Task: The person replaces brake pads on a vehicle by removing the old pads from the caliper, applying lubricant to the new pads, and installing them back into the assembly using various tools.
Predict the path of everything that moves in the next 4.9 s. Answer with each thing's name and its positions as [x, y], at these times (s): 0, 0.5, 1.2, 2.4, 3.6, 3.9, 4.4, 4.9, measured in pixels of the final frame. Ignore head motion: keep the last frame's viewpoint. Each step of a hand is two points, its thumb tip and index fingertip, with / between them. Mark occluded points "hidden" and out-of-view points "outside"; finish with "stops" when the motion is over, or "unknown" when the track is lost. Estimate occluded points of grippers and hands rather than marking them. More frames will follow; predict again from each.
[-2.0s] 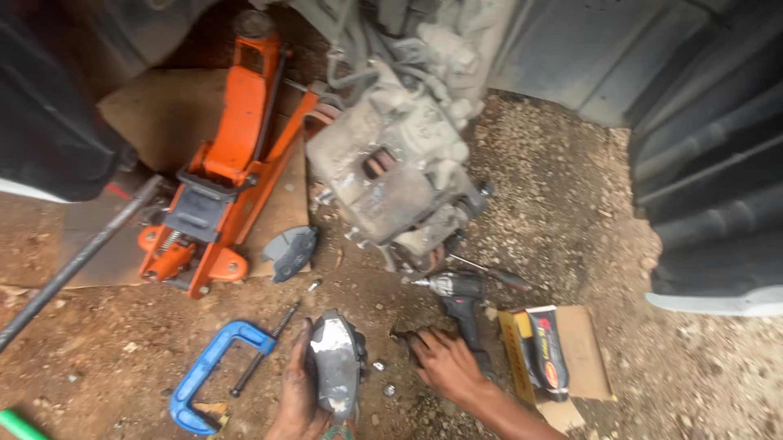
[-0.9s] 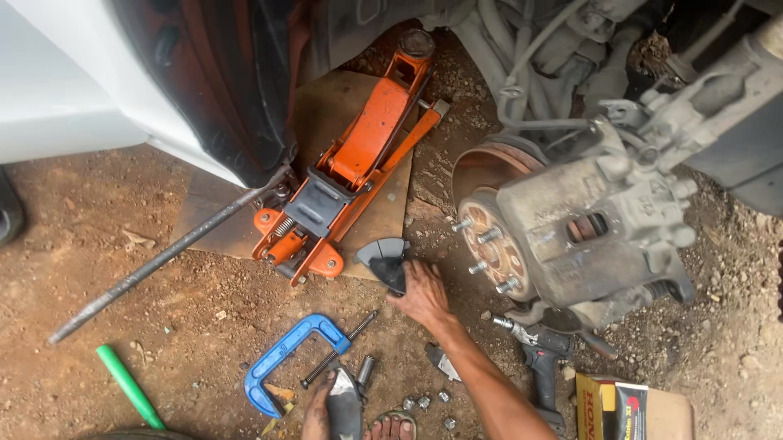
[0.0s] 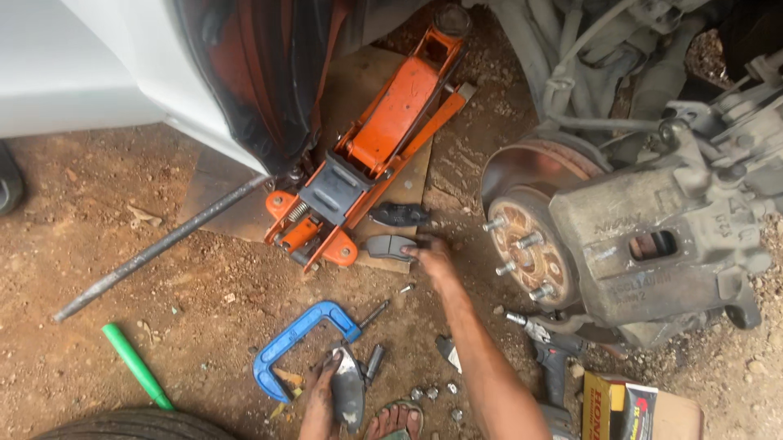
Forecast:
worn brake pad with white patch: [347, 389] [386, 353] [401, 328] [411, 332] stops
worn grey brake pad: [450, 353] [450, 353] [463, 356] [440, 381] [450, 389] [446, 375] [455, 366] [457, 336]
new brake pad with grey lining: [391, 247] [457, 316] [481, 346] [408, 376] [410, 370] [416, 368] [425, 363] [433, 348]
thin dark metal pad shim: hidden hidden hidden hidden [466, 377] [465, 378] [505, 363] [520, 366]
left hand: [338, 358]/[331, 357] [392, 343]/[392, 335] [417, 363]/[405, 333] [442, 385]/[424, 358] [441, 384]/[420, 363] [453, 381]/[437, 365] [447, 368]/[410, 335] [440, 336]/[444, 329]
right hand: [401, 255]/[413, 241] [476, 315]/[477, 315] [471, 353]/[480, 342] [453, 409]/[444, 380] [484, 382]/[474, 375] [463, 394]/[470, 373] [514, 370]/[501, 358] [537, 382]/[514, 369]

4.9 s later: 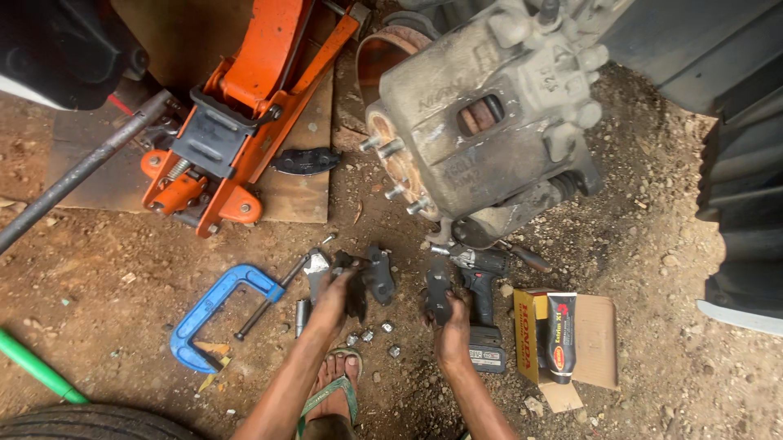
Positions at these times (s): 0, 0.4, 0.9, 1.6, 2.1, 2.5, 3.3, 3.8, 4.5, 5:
new brake pad with grey lining: [352, 288] [329, 312] [307, 331] [309, 324] [271, 323] [289, 324] [315, 317] [348, 305] [360, 320] [359, 321]
thin dark metal pad shim: [438, 291] [428, 301] [421, 304] [381, 270] [384, 268] [403, 280] [412, 293] [379, 328] hidden hidden
black grease tube: [560, 336] [560, 336] [560, 336] [560, 336] [560, 336] [560, 336] [560, 336] [560, 336] [560, 336] [565, 320]
left hand: [355, 275]/[362, 268] [315, 287]/[338, 284] [310, 310]/[304, 304] [303, 314]/[306, 304] [260, 317]/[264, 315] [286, 314]/[282, 310] [293, 307]/[299, 297] [335, 313]/[337, 302] [357, 346]/[352, 316] [351, 337]/[347, 310]
right hand: [454, 303]/[434, 294] [454, 307]/[415, 293] [439, 309]/[421, 302] [370, 294]/[398, 266] [369, 299]/[396, 268] [404, 296]/[418, 275] [412, 300]/[412, 284] [388, 312]/[381, 308] [413, 306]/[409, 300] [547, 347]/[584, 335]

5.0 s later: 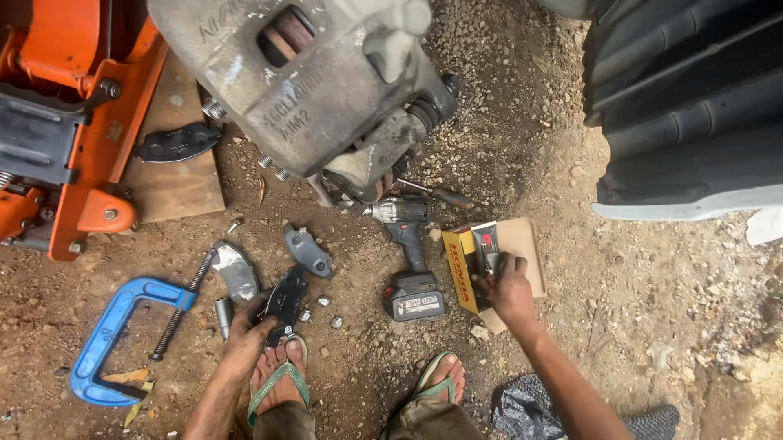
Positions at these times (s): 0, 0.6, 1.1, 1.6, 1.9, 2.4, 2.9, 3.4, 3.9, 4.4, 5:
new brake pad with grey lining: [285, 306] [296, 308] [314, 294] [313, 300] [309, 305] [332, 311] [376, 328] [346, 339] [326, 348] [285, 337] [265, 339]
thin dark metal pad shim: hidden hidden hidden hidden hidden hidden [443, 336] [376, 318] [357, 324] [316, 302] [293, 301]
black grease tube: [487, 252] [532, 334] [518, 363] stops
yellow Honda cardboard box: [492, 266] [492, 266] [492, 266] [488, 264] [504, 274] [495, 275] [506, 292] [506, 292] [495, 291] [478, 285] [478, 285]
new black brake pad with metal clip: hidden [476, 273] [480, 266] [471, 264] [489, 274] [496, 284] [504, 295] [485, 288] [483, 294] [454, 302] [385, 308]
left hand: [278, 325]/[270, 298] [287, 331]/[291, 304] [302, 321]/[306, 292] [300, 324]/[304, 296] [287, 320]/[299, 302] [314, 314]/[323, 310] [401, 312]/[396, 304] [369, 318]/[364, 324] [350, 321]/[346, 331] [305, 306]/[304, 311] [280, 304]/[289, 298]
right hand: [475, 281]/[505, 261] [557, 363]/[561, 340] [471, 280]/[480, 273] [485, 296]/[481, 265] [505, 315]/[493, 276] [515, 294]/[510, 272] [446, 335]/[431, 323] [501, 300]/[491, 278] [487, 304]/[489, 297] [463, 330]/[457, 316] [389, 341]/[390, 315]

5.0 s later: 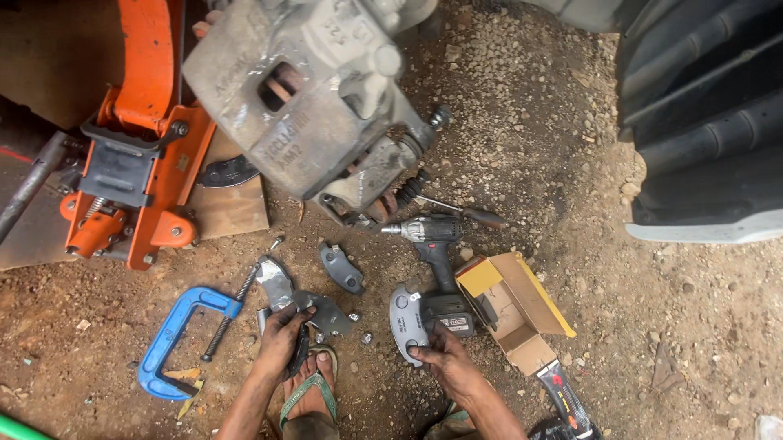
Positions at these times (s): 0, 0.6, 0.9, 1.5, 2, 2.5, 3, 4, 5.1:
new brake pad with grey lining: [297, 347] [280, 348] [309, 338] [327, 324] [354, 307] [349, 311] [346, 283] [318, 326] [278, 320]
thin dark metal pad shim: [324, 313] [306, 309] [303, 296] [307, 296] [269, 285] [190, 320] [222, 324] [266, 324] [231, 317]
new black brake pad with metal clip: [409, 325] [411, 322] [386, 340] [361, 366] [387, 360] [379, 367] [369, 338] [362, 361] [360, 327]
left hand: [312, 315]/[321, 310] [293, 313]/[300, 309] [287, 315]/[284, 306] [287, 313]/[308, 307] [262, 300]/[264, 296] [179, 328]/[173, 324] [211, 323]/[210, 312] [289, 319]/[286, 314] [261, 319]/[252, 315]
right hand: [414, 359]/[416, 333] [408, 311]/[406, 304] [367, 343]/[382, 312] [347, 350]/[343, 343] [381, 334]/[382, 322] [371, 336]/[371, 330] [369, 317]/[360, 313] [356, 344]/[349, 331] [341, 311]/[352, 305]

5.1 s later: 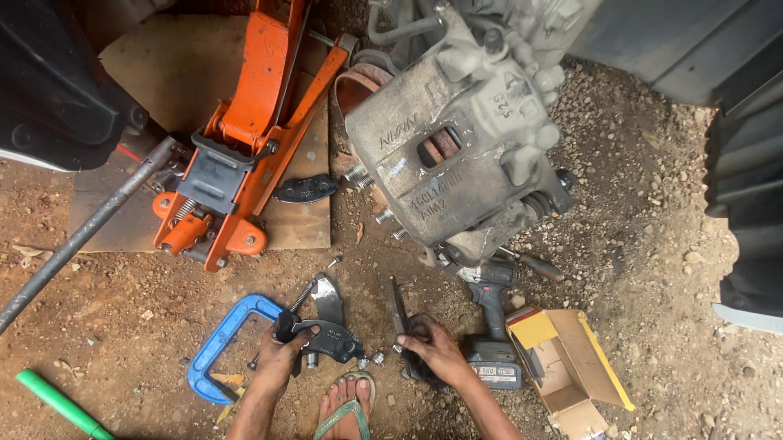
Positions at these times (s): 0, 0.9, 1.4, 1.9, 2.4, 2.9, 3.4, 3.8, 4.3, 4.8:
worn grey brake pad: [399, 308] [419, 329] [418, 332] [421, 339] [436, 337] [433, 330] [427, 301] stops
new brake pad with grey lining: [330, 341] [357, 354] [345, 360] [339, 369] [347, 368] [364, 346] [381, 357] [406, 362] [403, 357] [397, 352]
thin dark metal pad shim: [288, 330] [316, 334] [314, 330] [322, 331] [319, 338] [325, 332] [353, 351] [367, 347] [376, 350] [369, 345]
new black brake pad with metal clip: [420, 364] [436, 380] [432, 374] [425, 374] [442, 370] [437, 362] [413, 417] [431, 411] [527, 376] [552, 359]
left hand: [315, 337]/[306, 332] [344, 343]/[337, 333] [333, 343]/[327, 324] [344, 350]/[343, 350] [353, 350]/[350, 350] [351, 337]/[309, 342] [372, 346]/[359, 339] [384, 355]/[384, 351] [398, 370]/[401, 352] [389, 351]/[390, 350]
right hand: [399, 344]/[405, 338] [432, 362]/[434, 362] [430, 350]/[425, 334] [415, 356]/[431, 331] [436, 351]/[428, 346] [436, 340]/[425, 328] [396, 396]/[394, 365] [422, 388]/[439, 365] [541, 328]/[531, 367] [544, 366]/[555, 351]

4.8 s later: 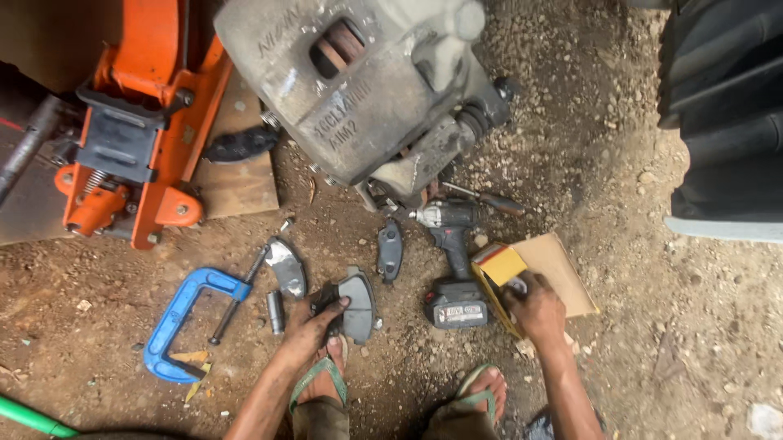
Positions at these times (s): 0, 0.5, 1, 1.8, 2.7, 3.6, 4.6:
new brake pad with grey lining: [356, 306] [360, 291] [372, 296] [267, 297] [334, 337] [335, 330] [341, 333]
thin dark metal pad shim: [325, 303] [328, 303] [339, 317] [364, 329] [359, 349] [348, 306] [350, 309]
left hand: [347, 306]/[350, 304] [336, 295]/[330, 283] [344, 305]/[350, 312] [209, 274]/[265, 283] [317, 304]/[371, 307] [287, 313]/[319, 295] [310, 288]/[357, 308]
right hand: [506, 297]/[516, 282] [438, 316]/[432, 299] [353, 343]/[350, 320] [377, 352]/[381, 357] [377, 343]/[382, 333] [390, 328]/[395, 329] [351, 376]/[344, 342]

